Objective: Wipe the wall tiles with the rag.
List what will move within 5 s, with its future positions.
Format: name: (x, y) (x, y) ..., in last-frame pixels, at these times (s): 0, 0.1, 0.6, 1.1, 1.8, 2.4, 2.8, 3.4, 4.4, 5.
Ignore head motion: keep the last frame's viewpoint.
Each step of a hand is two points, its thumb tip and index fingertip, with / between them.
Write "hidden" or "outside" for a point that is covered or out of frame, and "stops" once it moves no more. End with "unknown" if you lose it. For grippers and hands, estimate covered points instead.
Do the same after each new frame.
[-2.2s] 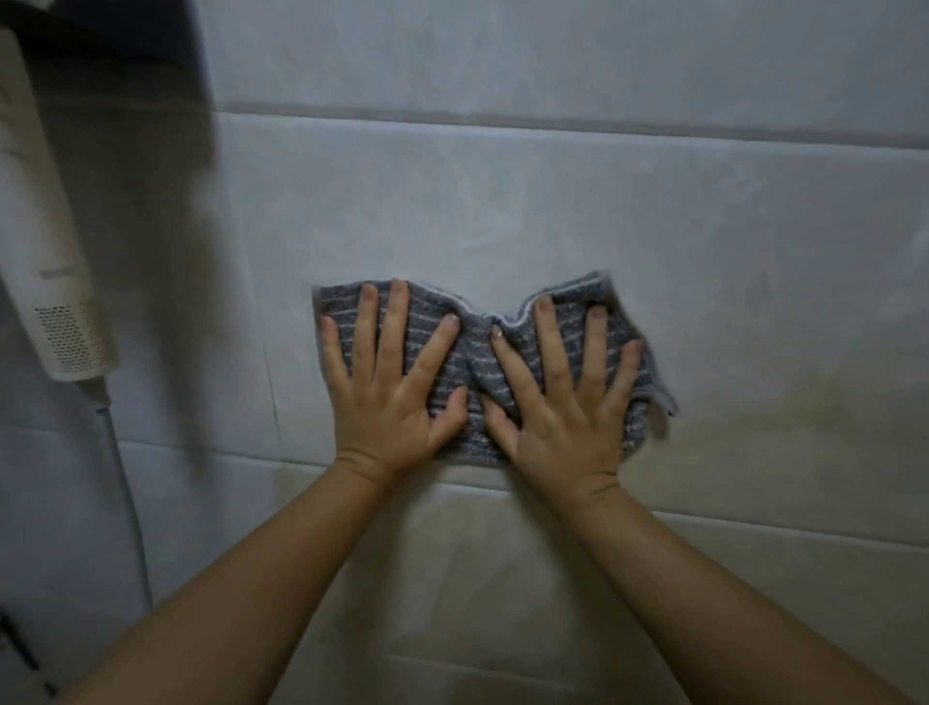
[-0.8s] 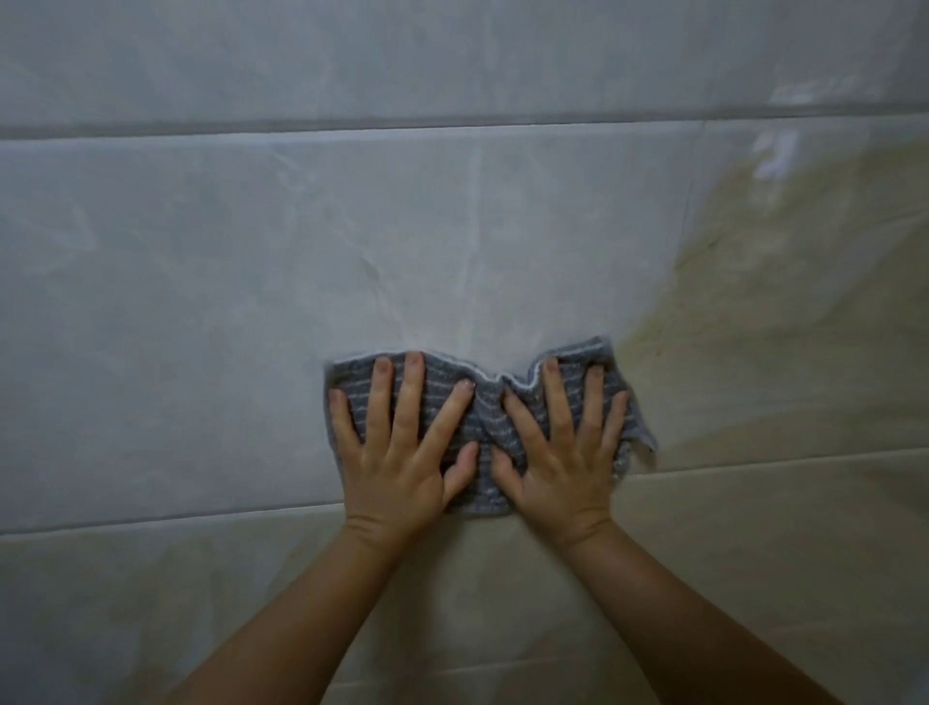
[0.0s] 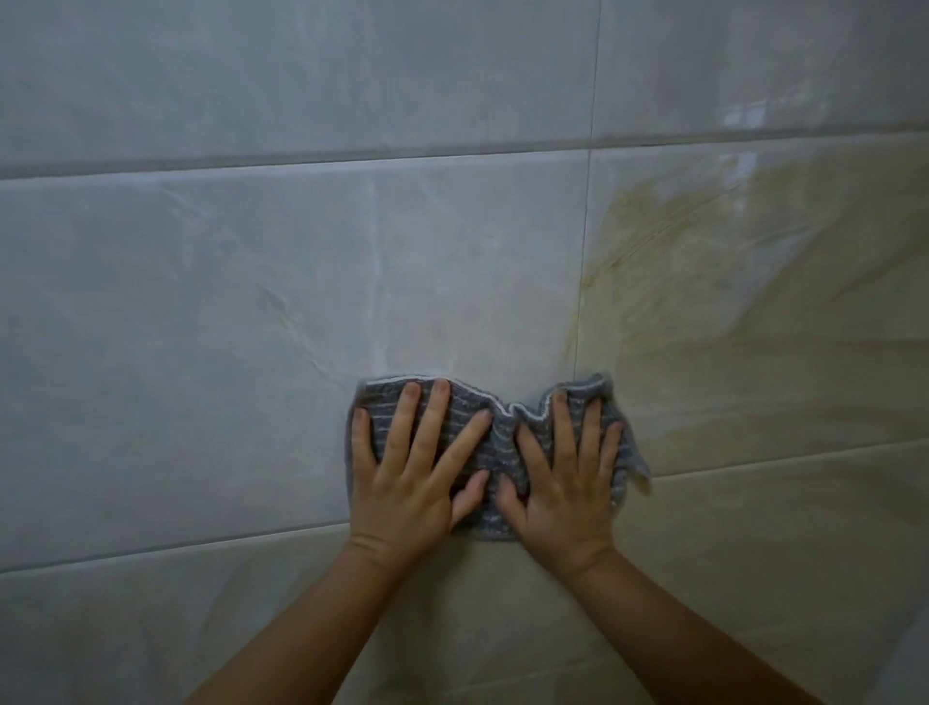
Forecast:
gray striped rag: (493, 455) (498, 404) (535, 380) (567, 327) (646, 239) (773, 229) (811, 291) (893, 258) outside outside
left hand: (479, 451)/(477, 393) (484, 407)/(476, 345) (516, 370)/(512, 302) (553, 327)/(553, 253) (642, 230)/(635, 145) (765, 230)/(759, 149) (795, 288)/(807, 211) (889, 249)/(898, 175) outside outside
right hand: (496, 458)/(515, 395) (495, 407)/(522, 341) (531, 358)/(556, 287) (571, 314)/(605, 243) (661, 230)/(689, 147) (781, 223)/(811, 147) (805, 278)/(837, 206) (893, 241)/outside outside outside

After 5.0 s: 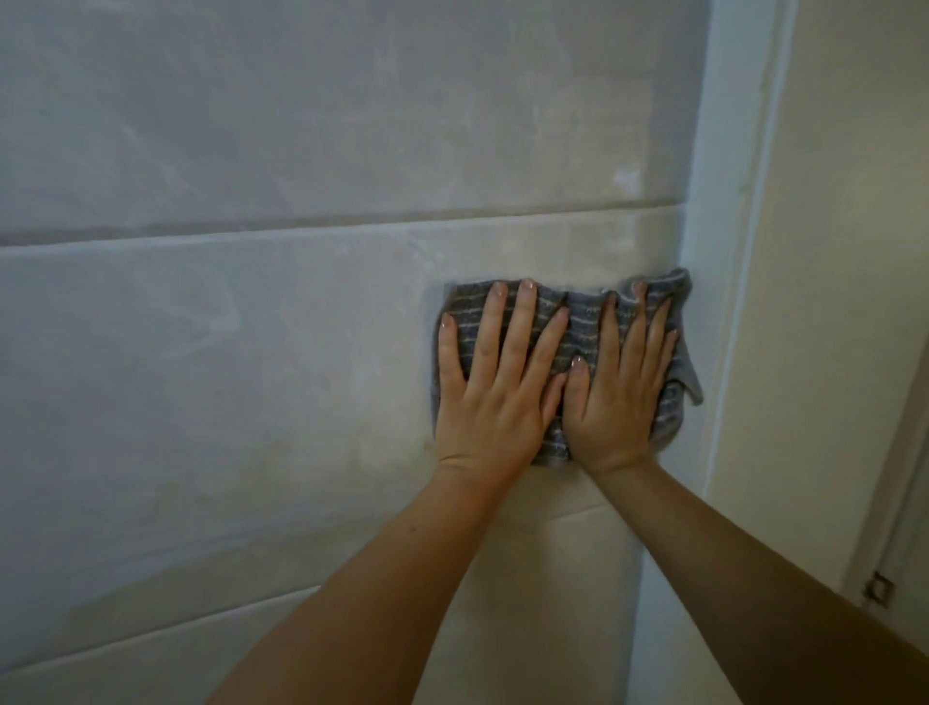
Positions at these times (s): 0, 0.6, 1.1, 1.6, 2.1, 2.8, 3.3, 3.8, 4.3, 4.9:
gray striped rag: (563, 368) (509, 319) (562, 395) (478, 471) (253, 488) (84, 561) (333, 517) (515, 438) (440, 397) (537, 333)
left hand: (555, 378)/(547, 313) (503, 334)/(489, 269) (550, 405)/(542, 345) (461, 479)/(450, 421) (239, 488)/(212, 423) (93, 559)/(38, 499) (331, 527)/(294, 472) (506, 442)/(497, 384) (428, 400)/(412, 337) (525, 339)/(510, 278)
right hand: (580, 357)/(614, 301) (526, 320)/(548, 259) (578, 384)/(602, 331) (493, 454)/(518, 399) (266, 472)/(277, 408) (112, 544)/(107, 485) (347, 505)/(340, 452) (527, 425)/(545, 367) (456, 383)/(475, 320) (548, 319)/(577, 258)

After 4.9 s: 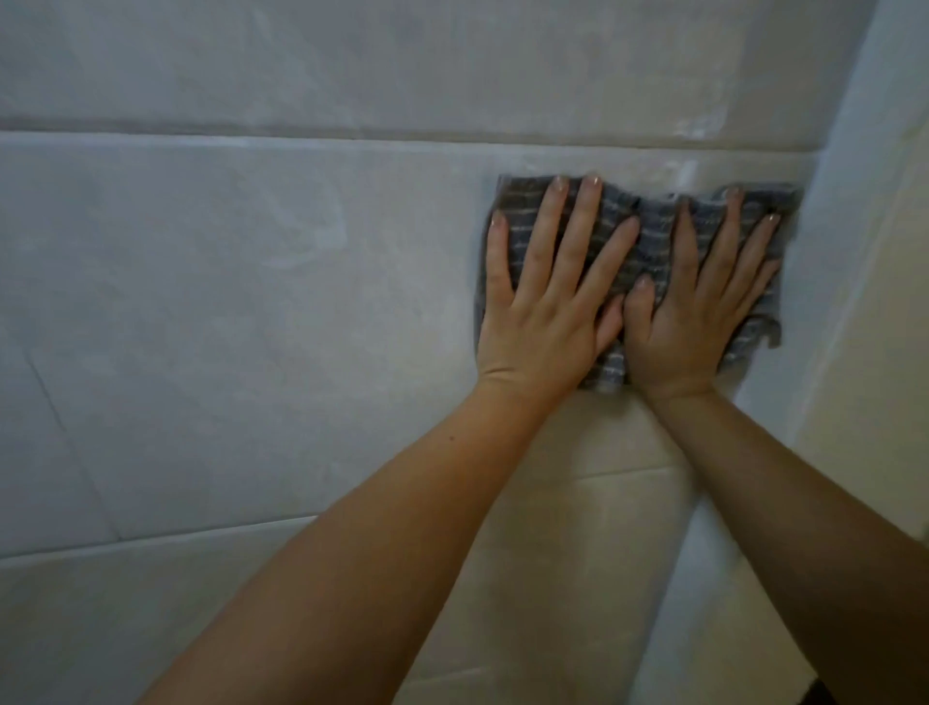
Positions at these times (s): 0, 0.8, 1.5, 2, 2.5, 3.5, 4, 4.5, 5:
gray striped rag: (634, 282) (557, 429) (257, 496) (100, 682) outside (338, 646) (396, 547) (388, 526) (384, 538)
left hand: (623, 287)/(616, 220) (538, 437)/(546, 385) (252, 510)/(248, 445) (118, 595)/(160, 562) (52, 629)/(136, 642) (194, 577)/(202, 575) (328, 554)/(292, 547) (338, 531)/(310, 484) (344, 561)/(331, 509)
right hand: (648, 268)/(690, 205) (577, 420)/(621, 379) (277, 498)/(291, 433) (97, 597)/(123, 520) (137, 644)/(143, 643) (490, 575)/(499, 579) (473, 517)/(514, 514) (428, 502)/(445, 473) (416, 535)/(442, 495)

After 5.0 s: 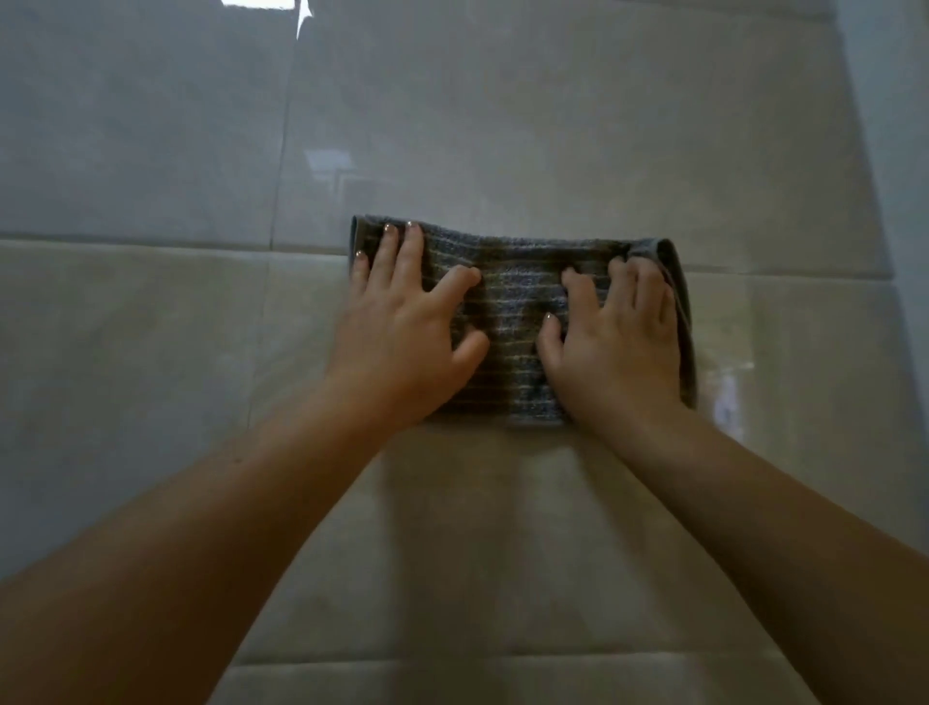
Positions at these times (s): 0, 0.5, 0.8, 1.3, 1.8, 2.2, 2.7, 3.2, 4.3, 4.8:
gray striped rag: (517, 327) (419, 308) (400, 399) (404, 317) (518, 392) (645, 386) (740, 320) (751, 316) (465, 462) (376, 564)
left hand: (476, 319)/(468, 264) (384, 290)/(361, 216) (368, 386)/(339, 306) (390, 297)/(356, 224) (503, 379)/(472, 303) (636, 380)/(602, 309) (746, 320)/(707, 251) (760, 306)/(724, 237) (419, 458)/(395, 375) (342, 557)/(309, 467)
right hand: (556, 315)/(582, 274) (408, 293)/(442, 228) (396, 394)/(424, 318) (420, 312)/(436, 243) (527, 386)/(538, 312) (661, 378)/(683, 305) (763, 325)/(777, 261) (767, 314)/(787, 255) (458, 457)/(490, 378) (384, 564)/(403, 473)

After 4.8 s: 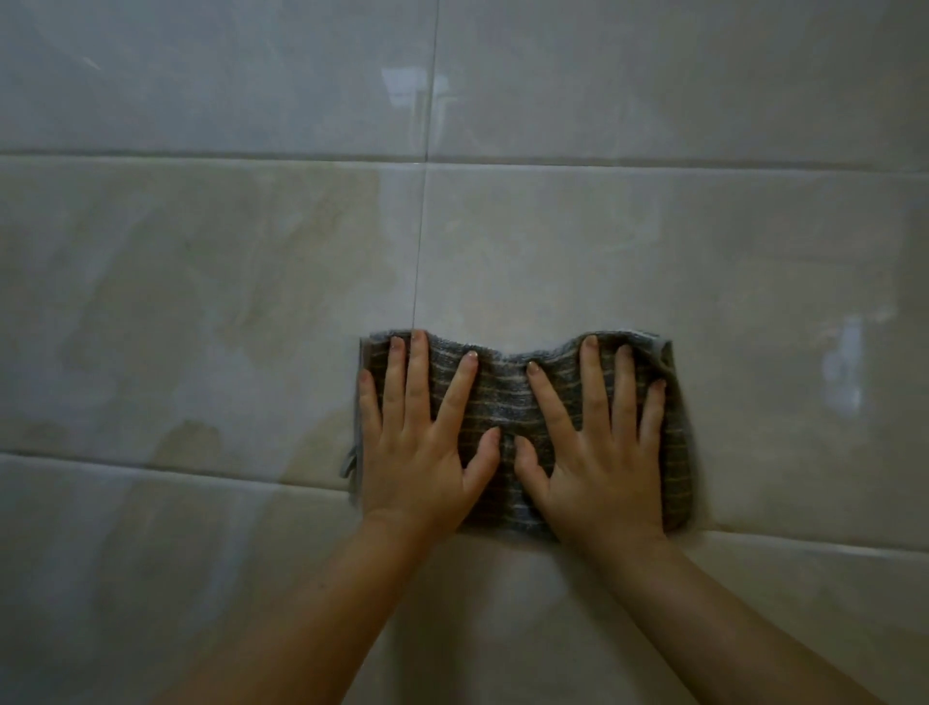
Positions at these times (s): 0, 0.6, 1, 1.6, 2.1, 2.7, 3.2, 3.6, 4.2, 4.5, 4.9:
gray striped rag: (518, 436) (676, 440) (839, 434) (865, 462) (553, 417) (403, 349) (441, 378) (431, 375) (265, 394) (249, 316) (262, 343)
left hand: (488, 429)/(461, 354) (652, 433)/(626, 354) (817, 433)/(793, 346) (837, 460)/(830, 378) (512, 417)/(499, 342) (379, 349)/(361, 275) (397, 377)/(374, 306) (383, 370)/(369, 298) (233, 382)/(223, 310) (210, 311)/(205, 238) (232, 330)/(232, 259)
right hand: (524, 437)/(542, 364) (689, 441)/(703, 366) (853, 438)/(877, 363) (882, 457)/outside (552, 413)/(575, 338) (412, 355)/(423, 285) (431, 374)/(441, 303) (419, 374)/(438, 303) (264, 396)/(291, 327) (241, 316)/(280, 245) (267, 331)/(303, 262)

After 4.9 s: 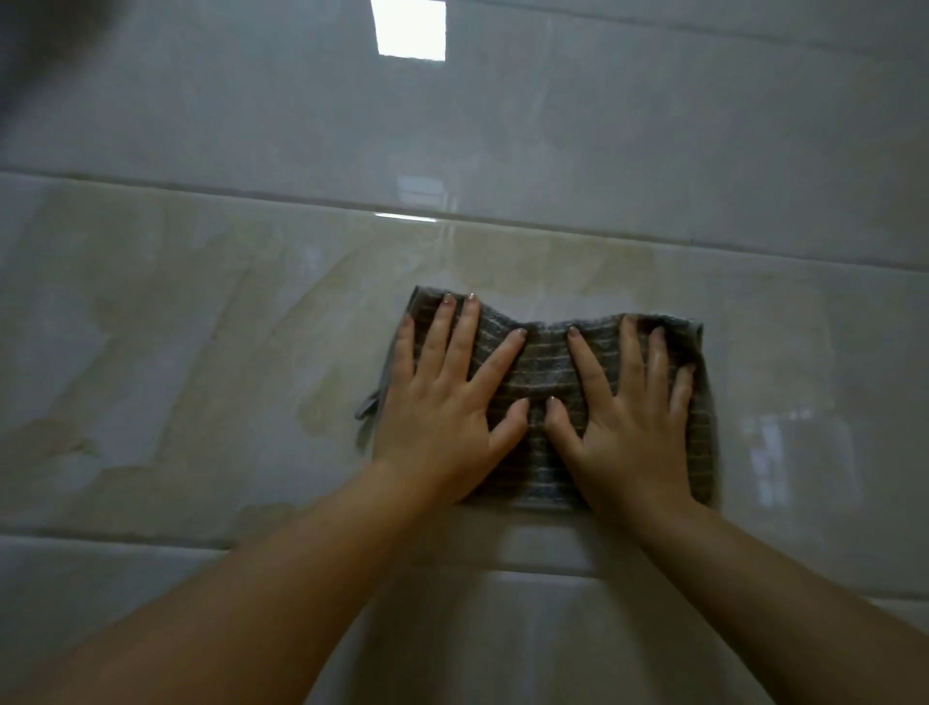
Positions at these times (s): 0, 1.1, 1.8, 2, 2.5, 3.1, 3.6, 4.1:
gray striped rag: (544, 406) (446, 339) (419, 378) (367, 351) (343, 274) (135, 315) (169, 219) (137, 255)
left hand: (528, 390)/(514, 317) (423, 323)/(406, 247) (374, 366)/(359, 286) (339, 332)/(325, 258) (306, 255)/(305, 190) (88, 295)/(87, 224) (111, 206)/(116, 144) (77, 229)/(79, 167)
right hand: (558, 393)/(585, 324) (456, 330)/(484, 258) (411, 363)/(435, 288) (378, 346)/(394, 278) (335, 262)/(384, 209) (131, 314)/(167, 252) (139, 212)/(187, 155) (107, 241)/(169, 187)

